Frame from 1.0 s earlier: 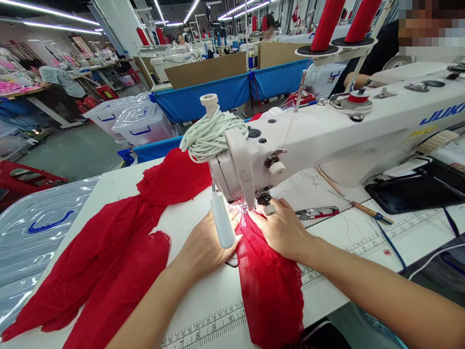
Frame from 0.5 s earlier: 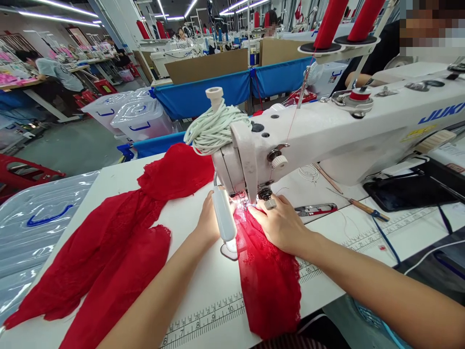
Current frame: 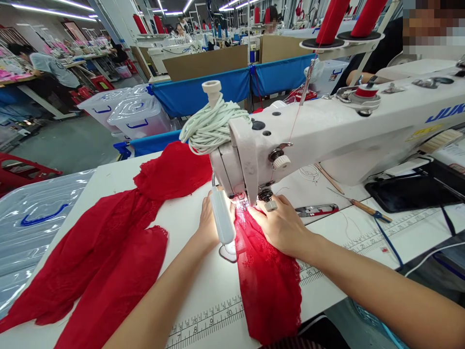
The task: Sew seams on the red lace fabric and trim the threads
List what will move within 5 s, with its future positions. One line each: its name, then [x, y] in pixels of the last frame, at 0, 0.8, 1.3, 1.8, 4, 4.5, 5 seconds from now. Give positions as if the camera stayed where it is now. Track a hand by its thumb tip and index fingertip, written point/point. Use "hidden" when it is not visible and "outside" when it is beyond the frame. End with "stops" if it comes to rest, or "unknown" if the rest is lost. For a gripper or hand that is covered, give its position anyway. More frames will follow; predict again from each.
left hand: [230, 202]/[233, 202] [231, 203]/[235, 195] [233, 201]/[234, 197] [237, 228]/[244, 215] [230, 199]/[234, 196] [230, 198]/[234, 196] unknown

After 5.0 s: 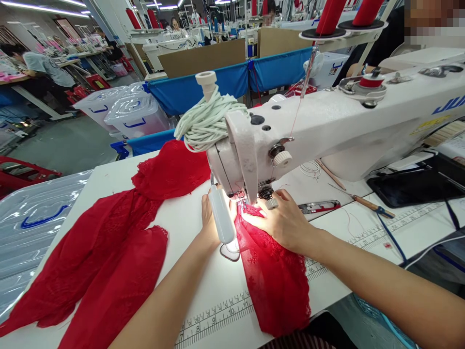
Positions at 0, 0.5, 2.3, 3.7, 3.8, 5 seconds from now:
right hand: [265, 213]/[249, 216] [266, 214]/[258, 222] [265, 214]/[258, 221] [266, 210]/[256, 212] stops

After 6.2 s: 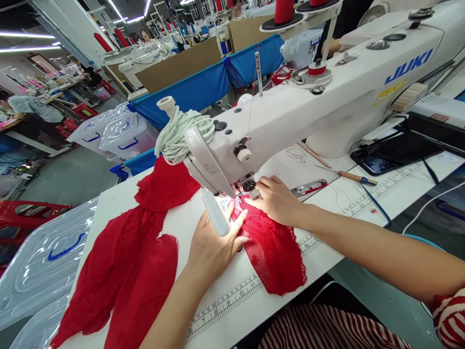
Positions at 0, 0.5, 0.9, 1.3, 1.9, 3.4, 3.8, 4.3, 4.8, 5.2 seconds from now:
right hand: [256, 197]/[258, 205] [252, 204]/[251, 202] [250, 206]/[259, 200] [249, 213]/[254, 208] [256, 207]/[266, 208] [263, 206]/[267, 209] [261, 204]/[265, 209] [257, 203]/[263, 213] stops

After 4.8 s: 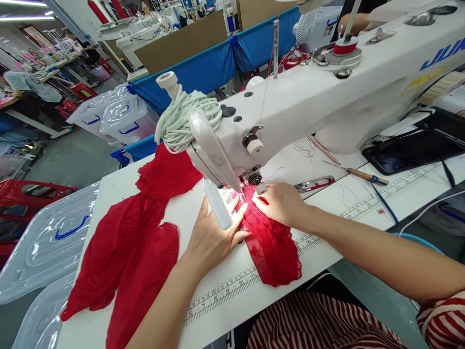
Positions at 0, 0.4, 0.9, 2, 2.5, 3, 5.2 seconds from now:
left hand: [246, 230]/[245, 207] [246, 231]/[246, 206] [247, 230]/[246, 207] [244, 228]/[244, 204] [246, 228]/[243, 203] [246, 228]/[243, 203] [231, 209]/[230, 205]
right hand: [260, 197]/[266, 207] [259, 196]/[266, 207] [259, 195]/[266, 205] [258, 192]/[262, 201] stops

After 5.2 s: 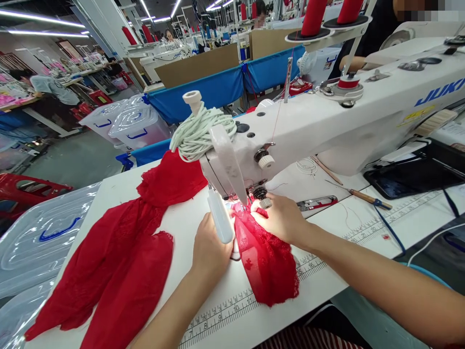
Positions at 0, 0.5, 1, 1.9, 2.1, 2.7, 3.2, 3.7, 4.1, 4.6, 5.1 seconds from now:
left hand: [233, 222]/[232, 218] [237, 218]/[225, 226] unknown
right hand: [260, 211]/[261, 216] [254, 208]/[257, 210] [255, 213]/[263, 215] [266, 216]/[263, 225] [267, 215]/[258, 220] [264, 214]/[262, 222] [266, 214]/[259, 218] [264, 193]/[267, 205] [266, 193]/[267, 205] [265, 193]/[263, 203] [257, 206]/[258, 191]

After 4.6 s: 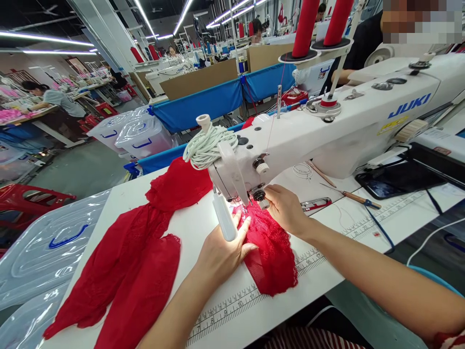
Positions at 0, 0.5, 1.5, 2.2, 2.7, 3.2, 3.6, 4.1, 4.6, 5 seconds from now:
red lace fabric piece: [269, 250] [269, 250] [290, 297] [271, 250] [273, 250] [270, 247] [278, 241] [277, 258] [284, 261] [286, 275]
left hand: [253, 243]/[248, 220] [254, 243]/[249, 222] [252, 293]/[254, 267] [244, 238]/[231, 257] [245, 238]/[231, 256] [242, 236]/[231, 255] [242, 239]/[236, 251] [255, 263]/[261, 269] [252, 247]/[258, 250] [256, 254]/[259, 242]
right hand: [264, 196]/[262, 205] [258, 208]/[258, 194] [260, 253]/[254, 263] [278, 243]/[269, 237] [265, 229]/[259, 230] [261, 247]/[259, 246] [260, 254]/[257, 246] [276, 229]/[277, 242] [265, 275]/[255, 262] [304, 206]/[302, 202]

